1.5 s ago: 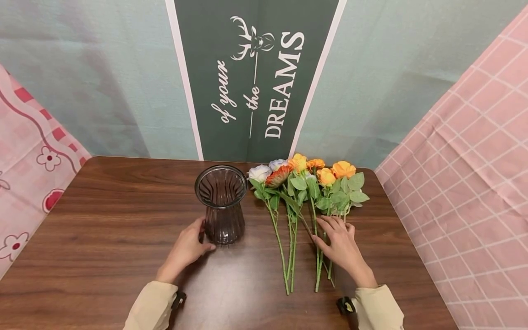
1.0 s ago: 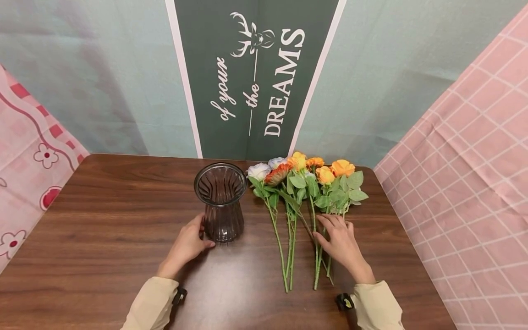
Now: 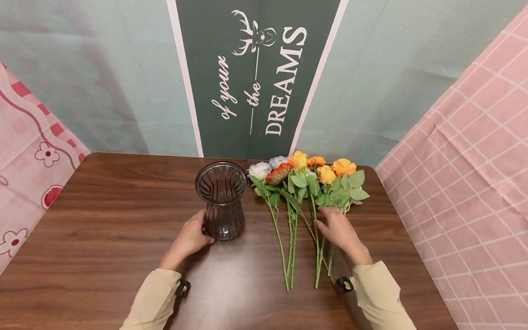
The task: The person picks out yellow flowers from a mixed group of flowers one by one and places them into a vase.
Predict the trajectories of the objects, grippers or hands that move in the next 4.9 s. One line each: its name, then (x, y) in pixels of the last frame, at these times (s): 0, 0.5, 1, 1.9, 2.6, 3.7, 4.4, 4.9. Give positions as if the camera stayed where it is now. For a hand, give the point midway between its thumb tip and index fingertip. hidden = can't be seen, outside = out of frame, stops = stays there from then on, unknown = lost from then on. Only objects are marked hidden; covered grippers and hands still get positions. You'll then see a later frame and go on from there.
yellow-orange rose with leafy stem: (311, 182) (311, 182) (312, 182) (313, 182) (319, 175) (344, 169) (353, 170) (349, 177)
right hand: (324, 216) (322, 211) (322, 213) (325, 212) (330, 209) (333, 198) (329, 195) (326, 194)

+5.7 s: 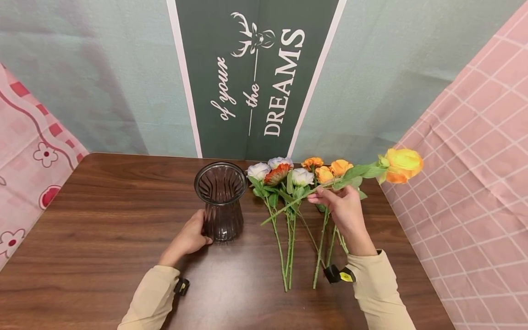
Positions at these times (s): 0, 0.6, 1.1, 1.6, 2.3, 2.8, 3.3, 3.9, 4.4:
yellow-orange rose with leafy stem: (350, 177) (349, 168) (354, 157) (357, 148) (337, 145) (328, 143) (327, 134) (303, 126) (283, 139)
right hand: (325, 187) (323, 178) (327, 166) (327, 154) (303, 157) (293, 157) (287, 153) (269, 156) (256, 171)

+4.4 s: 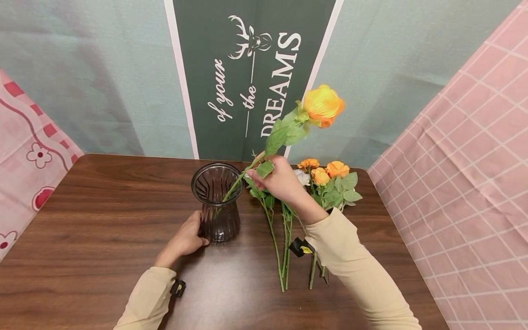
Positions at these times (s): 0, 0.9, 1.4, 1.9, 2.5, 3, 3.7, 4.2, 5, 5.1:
yellow-orange rose with leafy stem: (280, 140) (270, 146) (265, 143) (239, 153) stops
right hand: (253, 172) (254, 176) (254, 171) (249, 168) (259, 173) (277, 184) (298, 203) (303, 214) (304, 219) (303, 219)

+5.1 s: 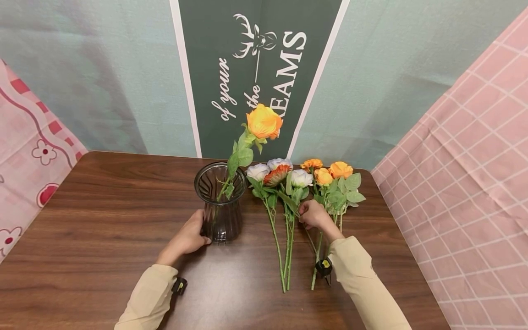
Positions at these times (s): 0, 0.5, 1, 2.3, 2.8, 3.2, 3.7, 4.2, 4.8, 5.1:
red-orange sunflower with leafy stem: (290, 203) (290, 203) (291, 203) (296, 201) (299, 197) (301, 194) (306, 192) (306, 193) stops
right hand: (306, 220) (305, 220) (306, 221) (311, 216) (314, 211) (315, 209) (314, 207) (311, 208) stops

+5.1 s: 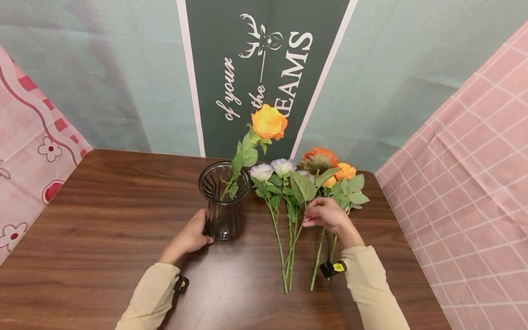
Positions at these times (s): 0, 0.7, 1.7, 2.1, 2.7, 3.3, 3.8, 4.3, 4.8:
red-orange sunflower with leafy stem: (312, 198) (309, 202) (313, 198) (316, 197) (320, 196) (324, 192) (328, 188) (333, 183) (337, 177)
right hand: (313, 213) (310, 217) (309, 212) (310, 212) (313, 210) (315, 206) (318, 201) (321, 195) (325, 189)

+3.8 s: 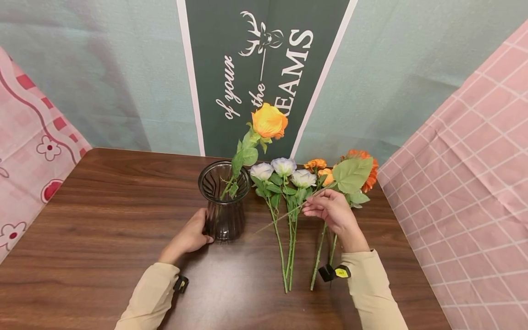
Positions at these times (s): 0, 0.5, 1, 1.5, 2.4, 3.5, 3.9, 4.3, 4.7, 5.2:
red-orange sunflower with leafy stem: (328, 188) (334, 182) (337, 176) (342, 169) (352, 152) (341, 144) (336, 142) (331, 139) (324, 140) (317, 141)
right hand: (318, 200) (322, 195) (326, 189) (329, 182) (334, 164) (316, 158) (310, 157) (304, 157) (297, 157) (290, 159)

